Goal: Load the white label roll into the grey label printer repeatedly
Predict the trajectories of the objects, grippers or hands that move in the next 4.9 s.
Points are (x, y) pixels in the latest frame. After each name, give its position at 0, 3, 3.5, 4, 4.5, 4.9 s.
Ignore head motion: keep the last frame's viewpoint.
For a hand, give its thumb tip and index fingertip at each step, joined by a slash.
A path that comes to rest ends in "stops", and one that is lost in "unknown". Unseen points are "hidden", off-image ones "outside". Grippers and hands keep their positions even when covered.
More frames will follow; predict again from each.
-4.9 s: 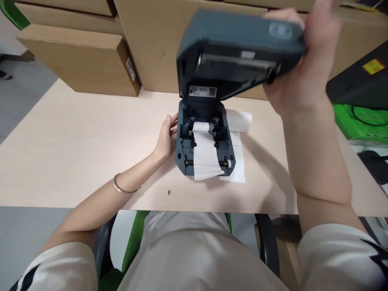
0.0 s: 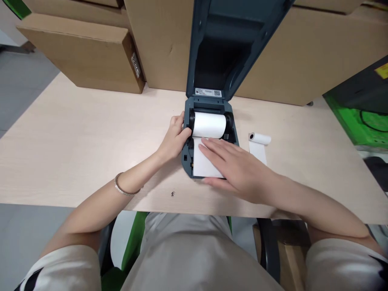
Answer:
grey label printer with hinged lid: (211, 91) (224, 127) (216, 90) (214, 90) (215, 83) (215, 90)
wide white label roll: (209, 125) (210, 124) (210, 124) (210, 124) (212, 116) (263, 115)
right hand: (202, 174)/(196, 145) (280, 150)/(235, 89) unknown

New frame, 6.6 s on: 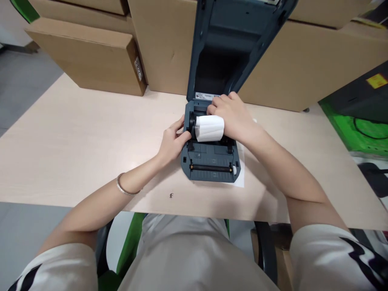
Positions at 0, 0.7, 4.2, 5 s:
grey label printer with hinged lid: (212, 87) (213, 94) (220, 94) (213, 92)
left hand: (189, 135)/(196, 119) (191, 136)/(190, 116) (200, 133)/(190, 111) (189, 133)/(193, 113)
right hand: (206, 110)/(207, 119) (214, 167)/(199, 157) (306, 16)/(265, 27) (205, 130)/(208, 130)

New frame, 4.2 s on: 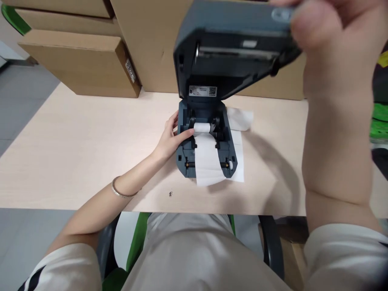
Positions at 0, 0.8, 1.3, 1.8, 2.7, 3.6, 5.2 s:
grey label printer with hinged lid: (209, 89) (205, 88) (206, 92) (206, 90) (206, 87) (204, 92) (207, 133)
wide white label roll: (240, 120) (240, 120) (240, 120) (240, 120) (208, 116) (204, 125) (203, 125)
small narrow white paper roll: (202, 128) (204, 130) (266, 125) (256, 133) stops
left hand: (194, 130)/(184, 109) (184, 131)/(187, 111) (183, 132)/(189, 110) (183, 132)/(190, 110) (183, 132)/(187, 109) (183, 132)/(188, 108) (188, 119)/(169, 99)
right hand: outside/(247, 15) (200, 127)/(203, 127) (260, 136)/(261, 123) (248, 129)/(248, 110) (206, 130)/(201, 114) (201, 180)/(190, 153) (221, 159)/(217, 99)

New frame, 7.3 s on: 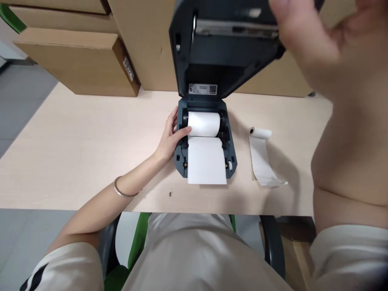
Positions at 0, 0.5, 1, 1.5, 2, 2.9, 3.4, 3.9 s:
wide white label roll: (204, 124) (204, 124) (200, 118) (242, 118) (241, 124) stops
small narrow white paper roll: (261, 133) (261, 133) (261, 133) (261, 133) (258, 132) (199, 123) (197, 123) (200, 119)
left hand: (190, 124)/(184, 104) (184, 132)/(183, 106) (183, 133)/(183, 107) (184, 132)/(184, 106) (184, 132)/(186, 105) (184, 132)/(186, 108) (187, 129)/(187, 108) (186, 134)/(183, 105)

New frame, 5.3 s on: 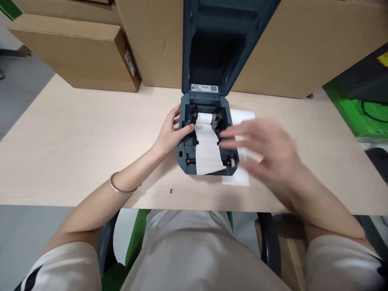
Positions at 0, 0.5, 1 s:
grey label printer with hinged lid: (209, 87) (210, 82) (210, 129)
left hand: (192, 126)/(185, 103) (171, 102)/(185, 103) (183, 112)/(181, 94)

